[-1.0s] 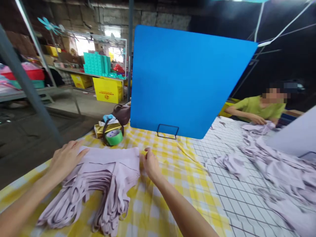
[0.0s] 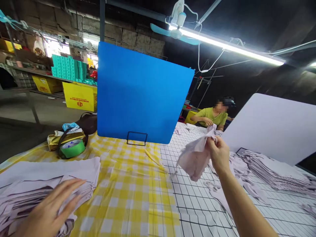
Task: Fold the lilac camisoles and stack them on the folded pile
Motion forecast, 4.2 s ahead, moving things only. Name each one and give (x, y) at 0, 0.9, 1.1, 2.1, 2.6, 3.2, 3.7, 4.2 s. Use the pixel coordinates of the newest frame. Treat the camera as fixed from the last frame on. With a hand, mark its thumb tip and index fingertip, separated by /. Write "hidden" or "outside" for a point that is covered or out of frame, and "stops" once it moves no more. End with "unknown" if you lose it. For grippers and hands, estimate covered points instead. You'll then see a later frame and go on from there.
lilac camisole: (197, 157) outside outside hidden hidden outside outside (132, 232)
left hand: (75, 198)/(84, 182) (101, 232)/(101, 236) (96, 230)/(103, 213) outside unknown
right hand: (208, 138)/(206, 142) outside outside outside unknown

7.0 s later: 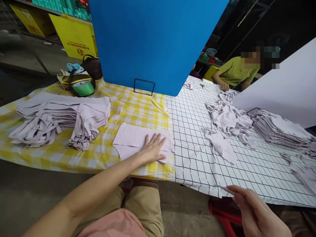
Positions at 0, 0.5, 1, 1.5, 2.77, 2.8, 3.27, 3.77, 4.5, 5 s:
left hand: (168, 159)/(167, 140) (190, 173)/(186, 178) (182, 166)/(177, 172) (156, 147)/(156, 149) (157, 145)/(158, 147) (157, 145)/(158, 147) (156, 153)/(159, 149) (156, 158)/(159, 148) (129, 141)/(136, 135) (133, 157)/(136, 140)
right hand: (232, 193)/(224, 186) (194, 166)/(190, 165) (180, 163)/(176, 163) (167, 153)/(163, 154) (161, 144)/(158, 145) (161, 144)/(158, 145) (160, 160)/(159, 155) (153, 172)/(158, 180) (142, 191)/(142, 186) (127, 201)/(129, 210)

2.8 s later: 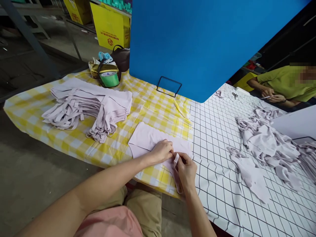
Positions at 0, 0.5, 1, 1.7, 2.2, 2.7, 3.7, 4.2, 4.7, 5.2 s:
lilac camisole: (158, 142) (160, 144) (160, 145) (164, 150) (163, 150) (163, 151) (159, 148) (161, 148) stops
left hand: (172, 154)/(173, 156) (170, 163)/(174, 160) (170, 170)/(175, 158) (144, 144)/(152, 138) (145, 161)/(151, 143) (145, 159)/(151, 144) (160, 168)/(156, 178) (148, 148)/(148, 149) (152, 147)/(152, 147) (152, 147)/(150, 148)
right hand: (178, 156)/(174, 155) (177, 177)/(175, 168) (165, 185)/(169, 196) (149, 201)/(148, 193) (133, 210)/(132, 219) (192, 199)/(187, 191) (161, 166)/(156, 165) (160, 159)/(156, 158) (158, 149)/(154, 147) (156, 147)/(151, 146)

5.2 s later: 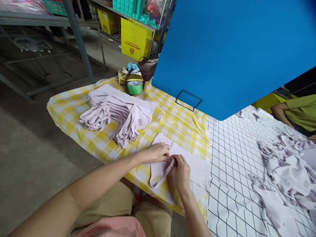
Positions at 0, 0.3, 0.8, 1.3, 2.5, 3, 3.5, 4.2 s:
lilac camisole: (181, 163) (181, 164) (182, 167) (181, 165) (180, 160) (199, 147) (181, 171) (182, 182)
left hand: (170, 161)/(167, 161) (169, 159)/(167, 160) (162, 163)/(166, 164) (157, 154)/(163, 153) (160, 135)/(159, 135) (177, 119)/(174, 117) (143, 151)/(155, 155) (139, 162)/(148, 165)
right hand: (175, 161)/(169, 159) (174, 160)/(168, 158) (174, 185)/(169, 172) (164, 212)/(163, 198) (208, 163)/(210, 166) (236, 161)/(237, 164) (214, 207)/(213, 206) (232, 217)/(224, 211)

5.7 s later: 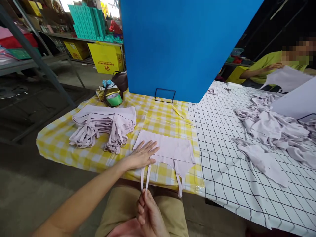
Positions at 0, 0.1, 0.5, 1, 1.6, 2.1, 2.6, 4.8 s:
lilac camisole: (164, 149) (165, 149) (163, 148) (167, 150) (164, 149) (167, 146) (105, 128) (106, 113)
lilac camisole: (263, 161) (263, 161) (263, 161) (263, 161) (263, 161) hidden hidden (269, 135)
left hand: (154, 160)/(159, 149) (154, 160)/(159, 148) (172, 168)/(179, 157) (161, 149)/(164, 141) (138, 137)/(140, 138) (140, 137)/(142, 136) (37, 102)/(51, 104) unknown
right hand: (146, 191)/(143, 191) (146, 194)/(142, 191) (179, 198)/(183, 196) (191, 189)/(193, 184) (191, 143)/(193, 146) (191, 140)/(193, 145) unknown

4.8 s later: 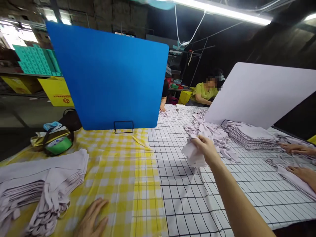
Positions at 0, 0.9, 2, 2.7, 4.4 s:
lilac camisole: (196, 153) hidden outside (77, 218) hidden

